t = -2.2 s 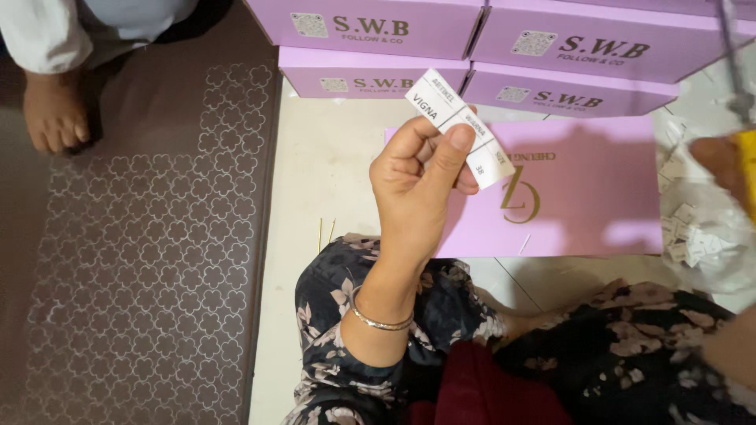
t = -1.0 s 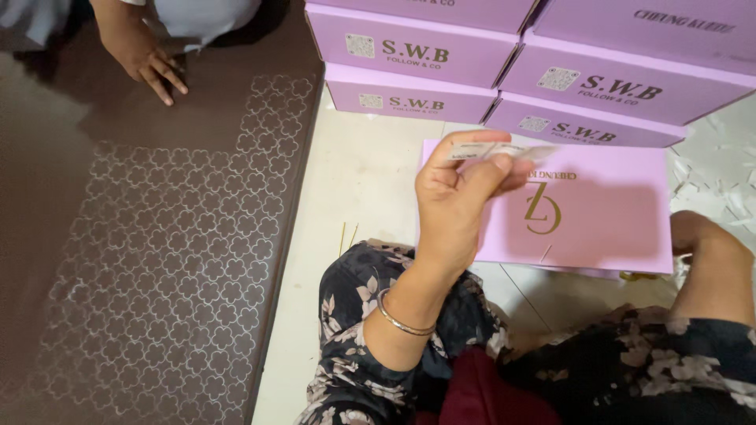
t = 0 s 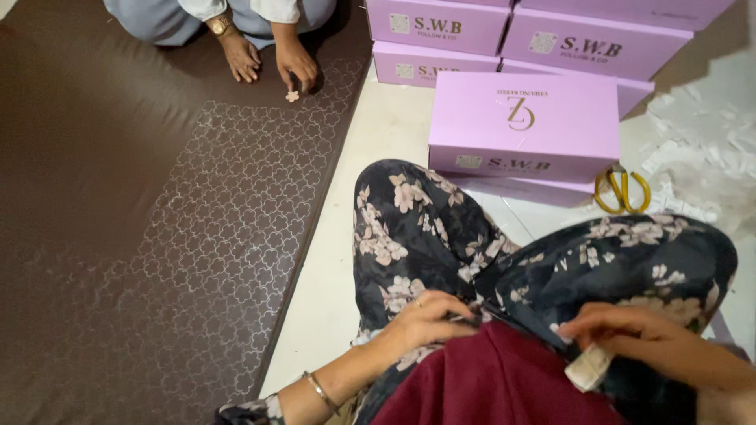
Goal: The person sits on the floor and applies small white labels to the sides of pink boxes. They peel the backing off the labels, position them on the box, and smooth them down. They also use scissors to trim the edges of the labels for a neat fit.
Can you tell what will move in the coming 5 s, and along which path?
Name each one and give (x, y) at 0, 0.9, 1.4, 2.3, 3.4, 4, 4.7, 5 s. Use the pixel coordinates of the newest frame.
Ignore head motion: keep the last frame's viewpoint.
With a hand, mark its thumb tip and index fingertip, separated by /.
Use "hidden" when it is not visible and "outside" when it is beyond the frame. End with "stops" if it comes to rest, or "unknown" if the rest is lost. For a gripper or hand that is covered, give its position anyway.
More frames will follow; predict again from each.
small white printed label: (589, 366) outside outside (558, 106) (594, 52) (622, 49) (596, 67) (585, 59)
pink shoe box with gold logo: (524, 123) (524, 123) (524, 123) (524, 123) (524, 123) (531, 114) (542, 119) (516, 96)
left hand: (451, 334)/(470, 324) (408, 396)/(420, 378) (384, 371)/(390, 368) (564, 127)/(562, 112) (557, 62)/(557, 52) (531, 86)/(503, 54) (561, 135)/(569, 127) (536, 105)/(540, 101)
right hand: (593, 345)/(565, 333) outside (596, 400)/(577, 377) (583, 78)/(562, 35) (595, 63)/(603, 38) (626, 50)/(633, 51) (601, 69)/(610, 56) (586, 73)/(592, 64)

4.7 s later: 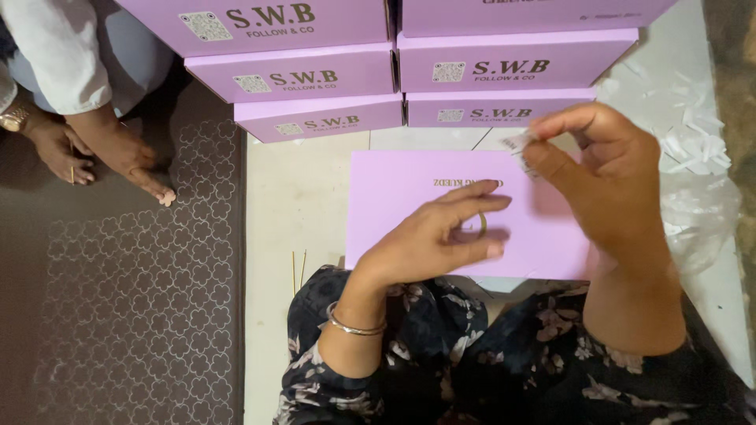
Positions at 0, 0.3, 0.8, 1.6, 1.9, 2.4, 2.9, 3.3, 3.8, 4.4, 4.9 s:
small white printed label: (524, 151) (508, 155) (469, 186) (457, 204) (459, 206) (447, 201) (461, 196) (457, 197) (462, 185) (505, 183) (485, 205)
pink shoe box with gold logo: (470, 213) (428, 191) (421, 188) stops
left hand: (500, 248)/(507, 216) (457, 211)/(461, 185) (454, 196)/(464, 177) (466, 195)/(464, 196) (465, 195)/(463, 190) (464, 195)/(465, 188) (464, 192)/(465, 188) (463, 191)/(464, 186) (461, 184)/(463, 178) (456, 187)/(462, 175) (460, 206)/(463, 206)
right hand: (532, 152)/(540, 135) (513, 174)/(519, 166) (504, 196)/(503, 167) (480, 200)/(492, 201) (486, 192)/(495, 197) (485, 191)/(490, 197) (476, 189)/(491, 189) (474, 189)/(491, 191) (513, 163)/(501, 163) (513, 162)/(512, 157) (489, 202)/(486, 185)

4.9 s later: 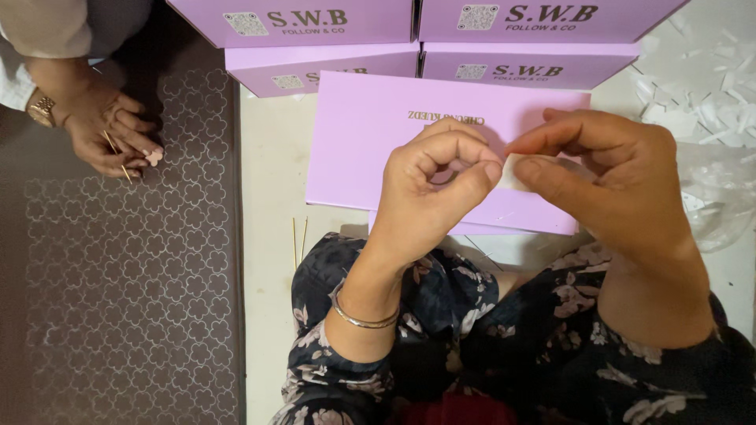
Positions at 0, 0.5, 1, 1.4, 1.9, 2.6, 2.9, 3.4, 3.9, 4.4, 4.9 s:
small white printed label: (520, 172) (513, 151) (537, 100) (536, 113) (528, 123) (516, 131) (519, 123) (523, 109) (527, 119) (522, 118) (522, 156)
left hand: (492, 173)/(494, 173) (491, 159)/(490, 161) (501, 150)/(497, 141) (510, 160)/(504, 152) (501, 156)/(496, 153) (504, 154)/(497, 156) (503, 153)/(495, 153) (514, 160)/(509, 150) (523, 164)/(518, 154) (510, 162)/(508, 154) (508, 161)/(507, 166)
right hand: (524, 169)/(522, 149) (517, 157)/(546, 127) (512, 156)/(533, 151) (516, 167)/(536, 161) (511, 158)/(530, 155) (516, 163)/(527, 159) (519, 160)/(528, 154) (522, 168)/(542, 163) (514, 168)/(540, 166) (519, 164)/(536, 166) (539, 175)/(537, 178)

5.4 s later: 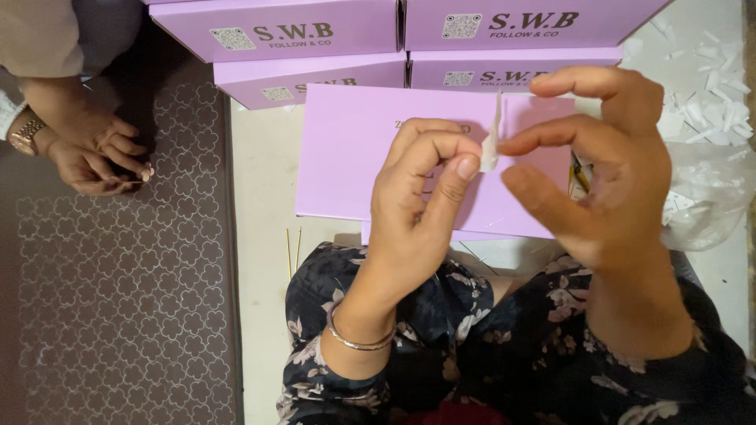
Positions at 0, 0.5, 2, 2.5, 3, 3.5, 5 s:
small white printed label: (493, 136) (477, 125) (515, 142) (470, 156) (476, 163) (483, 180) (488, 176)
left hand: (474, 159)/(474, 163) (495, 179)/(486, 170) (462, 183)/(466, 172) (479, 196)/(475, 180) (485, 205)/(475, 200) (480, 199)/(473, 191) (478, 191)/(468, 189)
right hand: (515, 174)/(519, 157) (497, 176)/(513, 157) (545, 172)/(561, 168) (494, 185)/(505, 174) (487, 195)/(518, 194) (493, 196)/(505, 186) (519, 149)/(529, 150)

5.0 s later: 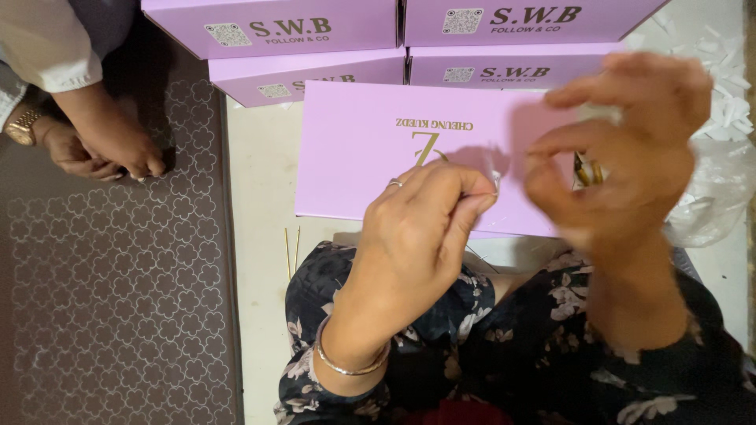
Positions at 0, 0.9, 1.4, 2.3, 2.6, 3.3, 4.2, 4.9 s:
small white printed label: (495, 177) (515, 172) (509, 166) (488, 157) (489, 155) (508, 160) (513, 161) (507, 166)
left hand: (485, 193)/(474, 190) (490, 179)/(480, 140) (485, 168)/(477, 136) (476, 166)/(492, 133) (482, 164)/(492, 127) (488, 170)/(478, 117) (483, 175)/(465, 125) (486, 179)/(469, 128)
right hand: (526, 149)/(536, 151) (532, 175)/(536, 167) (523, 160)/(529, 150) (496, 149)/(511, 154) (500, 157)/(513, 156) (533, 149)/(544, 152) (563, 115)/(546, 123) (528, 154)/(528, 143)

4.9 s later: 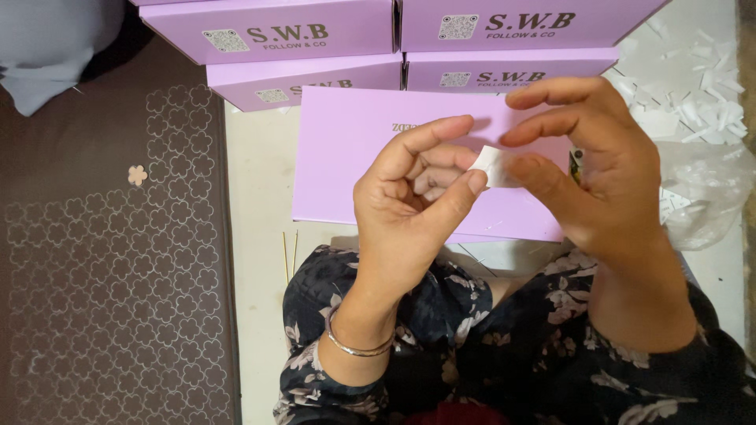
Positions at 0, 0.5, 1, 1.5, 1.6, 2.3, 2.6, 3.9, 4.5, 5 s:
small white printed label: (501, 168) (512, 163) (515, 168) (513, 125) (497, 120) (500, 101) (512, 118) (492, 121) (496, 134) (497, 157)
left hand: (480, 180)/(463, 130) (477, 176)/(460, 130) (482, 184)/(468, 120) (477, 174)/(449, 107) (477, 170)/(447, 110) (486, 175)/(496, 129) (489, 187)/(491, 127) (498, 185)/(491, 126) (488, 189)/(478, 111) (491, 198)/(451, 103)
right hand: (521, 155)/(521, 145) (558, 129)/(527, 135) (518, 179)/(518, 130) (503, 168)/(522, 159) (496, 173)/(511, 163) (500, 170)/(520, 177) (511, 179)/(526, 181) (514, 186)/(519, 184) (516, 192)/(521, 188) (522, 198)/(519, 196)

